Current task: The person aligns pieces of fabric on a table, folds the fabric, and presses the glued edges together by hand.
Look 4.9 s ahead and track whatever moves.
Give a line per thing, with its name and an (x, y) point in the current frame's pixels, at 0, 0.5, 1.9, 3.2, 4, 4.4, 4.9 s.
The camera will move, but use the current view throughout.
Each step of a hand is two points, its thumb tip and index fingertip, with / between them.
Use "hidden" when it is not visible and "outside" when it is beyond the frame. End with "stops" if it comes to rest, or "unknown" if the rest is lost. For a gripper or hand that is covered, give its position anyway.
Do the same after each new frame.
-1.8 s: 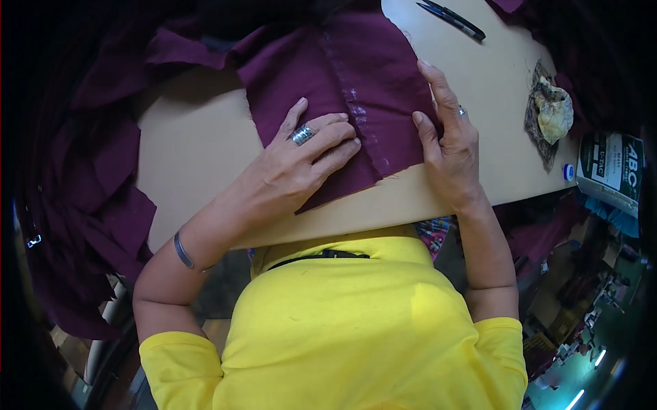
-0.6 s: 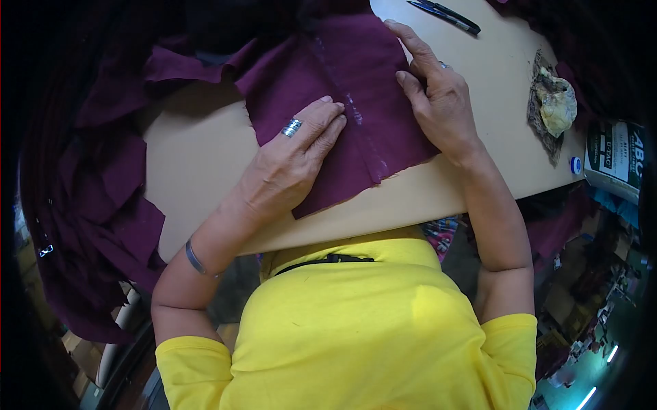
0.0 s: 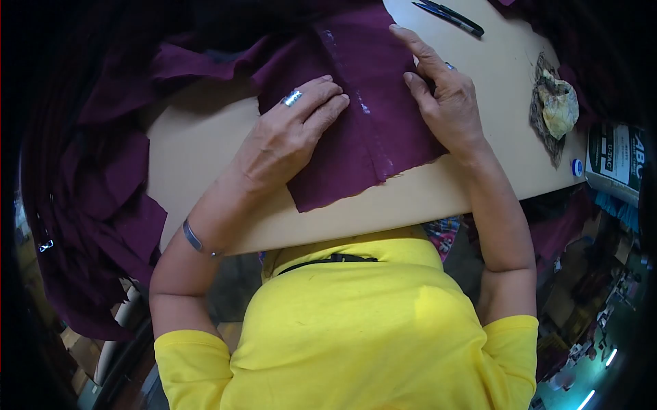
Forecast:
maroon fabric piece with black lining: (334, 82) (331, 84) (343, 79) (330, 50) (344, 46) (341, 42) (347, 42)
left hand: (315, 122)/(349, 101) (320, 127)/(362, 113) (311, 127)/(353, 106) (324, 118)/(346, 95) (319, 104)/(349, 84) (313, 90)/(343, 67) (320, 88)/(345, 67)
right hand: (408, 75)/(397, 26) (417, 74)/(407, 31) (414, 79)/(419, 30) (392, 46)/outside (398, 44)/outside (399, 33)/outside (401, 34)/outside

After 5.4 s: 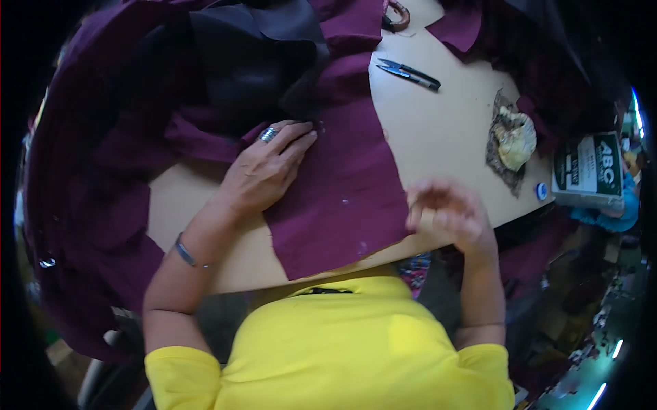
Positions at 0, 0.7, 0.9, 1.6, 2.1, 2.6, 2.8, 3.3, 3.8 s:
maroon fabric piece with black lining: (318, 108) (318, 109) (321, 103) (313, 103) (299, 112) (296, 113) (292, 115) (310, 130) (299, 121)
left hand: (296, 154)/(314, 135) (295, 158)/(313, 136) (298, 159)/(316, 136) (293, 151)/(310, 133) (300, 78)/(289, 64) (295, 71)/(287, 63) (295, 75)/(286, 65) (308, 101)/(289, 70) (300, 87)/(288, 58)
right hand: (429, 214)/(413, 181) (425, 189)/(420, 163) (367, 106)/(383, 68) (359, 103)/(352, 74) (321, 159)/(312, 143) (316, 151)/(311, 134) (314, 148)/(303, 124) (366, 247)/(344, 231) (329, 230)/(310, 221)

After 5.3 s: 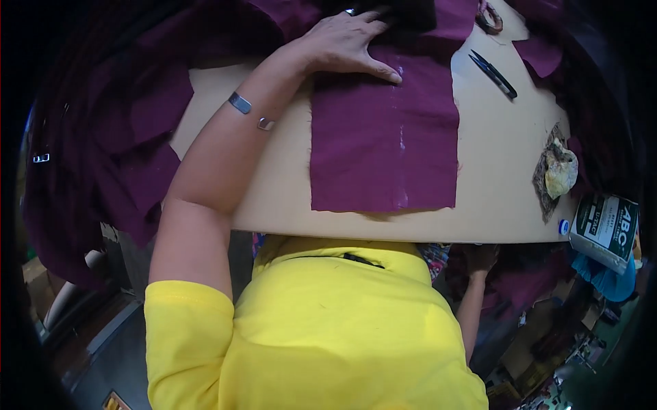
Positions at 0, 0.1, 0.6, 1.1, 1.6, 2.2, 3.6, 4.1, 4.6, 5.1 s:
maroon fabric piece with black lining: (375, 92) (378, 88) (381, 91) (378, 72) (375, 75) (380, 82) (381, 87) (377, 86) (383, 82) (386, 72)
left hand: (393, 83)/(385, 19) (394, 84)/(390, 18) (392, 83)/(386, 22) (381, 37)/(383, 27) (379, 38)/(383, 32) (378, 36)/(386, 22) (373, 34)/(378, 21) (368, 30)/(379, 15) (373, 34)/(377, 19) (377, 49)/(381, 23)
right hand: (462, 239)/(486, 228) (461, 244)/(485, 231) (518, 257)/(524, 247) (419, 70)/(399, 53) (413, 70)/(394, 55) (415, 138)/(397, 118) (442, 249)/(432, 240) (475, 244)/(489, 231) (466, 249)/(481, 237) (493, 149)/(493, 126)

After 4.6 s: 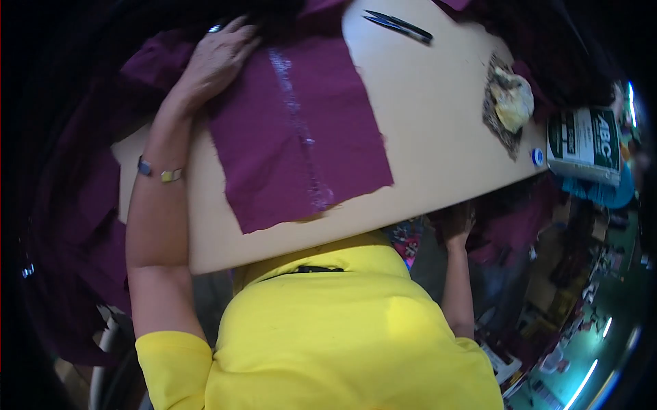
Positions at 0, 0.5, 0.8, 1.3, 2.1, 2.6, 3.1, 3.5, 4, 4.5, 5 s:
maroon fabric piece with black lining: (282, 82) (279, 72) (272, 71) (267, 74) (262, 80) (267, 83) (274, 84) (264, 54) (225, 42) outside (181, 95)
left hand: (253, 41)/(255, 23) (258, 55)/(257, 26) (254, 59)/(251, 17) (232, 42)/(243, 30) (229, 46)/(237, 36) (229, 47)/(236, 37) (230, 48)/(237, 38) (230, 44)/(241, 32) (281, 64)/(297, 50) (292, 47)/(310, 22) (61, 144)/(70, 129)
right hand: (442, 212)/(453, 195) (409, 106)/(395, 81) (296, 52)/(273, 42) (295, 58)/(265, 46) (307, 99)/(273, 93) (320, 165)/(287, 144) (336, 216)/(305, 205) (318, 193)/(303, 172) unknown

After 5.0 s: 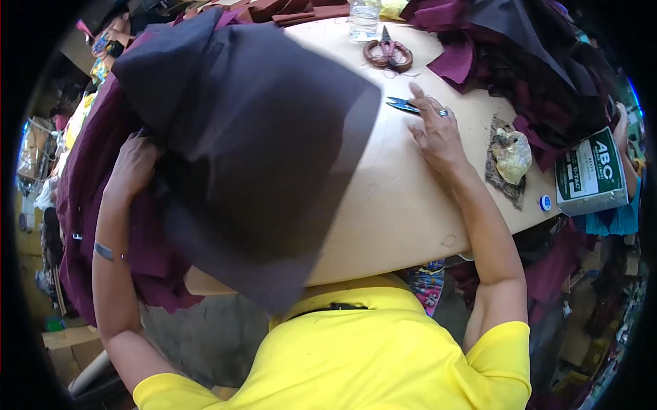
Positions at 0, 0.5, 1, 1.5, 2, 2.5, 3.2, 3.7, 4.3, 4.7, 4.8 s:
maroon fabric piece with black lining: (251, 154) (199, 128) (200, 112) (210, 120) (208, 121) (193, 118) (124, 194) (243, 143) (279, 159) (251, 168) (242, 167)
left hand: (150, 160)/(159, 151) (292, 164)/(302, 130) (276, 155)/(277, 143) (217, 148)/(217, 137) (168, 153)/(172, 135) (141, 173)/(146, 164) (201, 148)/(219, 145) (229, 129)/(235, 129) (209, 137)/(227, 129) (262, 150)/(258, 125) (275, 166)/(275, 138)
right hand: (416, 118)/(420, 81) (353, 112)/(349, 70) (323, 103)/(324, 59) (362, 65)/(368, 20) (304, 127)/(313, 75) (373, 69)/(367, 35) (348, 125)/(320, 72) (362, 170)/(325, 151) (391, 144)/(363, 109) (363, 148)/(349, 107) (327, 165)/(305, 129)

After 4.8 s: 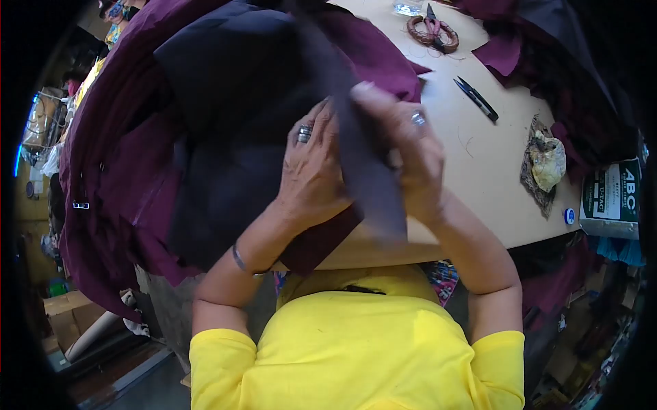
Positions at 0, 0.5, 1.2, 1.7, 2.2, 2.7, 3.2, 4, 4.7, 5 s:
maroon fabric piece with black lining: (277, 133) (217, 89) (189, 81) (237, 85) (237, 56) (264, 81) (291, 93) (325, 111) (301, 112) (292, 114)
left hand: (307, 135)/(310, 104) (179, 181)/(176, 154) (180, 181)/(178, 153) (193, 156)/(191, 131) (210, 123)/(216, 73) (384, 90)/(401, 73) (402, 132)/(427, 108) (325, 131)/(330, 94) (274, 123)/(274, 100) (288, 124)/(286, 104)
right hand: (372, 142)/(359, 96) (380, 102)/(404, 45) outside (422, 79)/(410, 25) (402, 108)/(382, 51) (427, 115)/(414, 56) (457, 74)/(451, 11) (399, 158)/(402, 98) (392, 104)/(385, 56) (386, 112)/(382, 60)

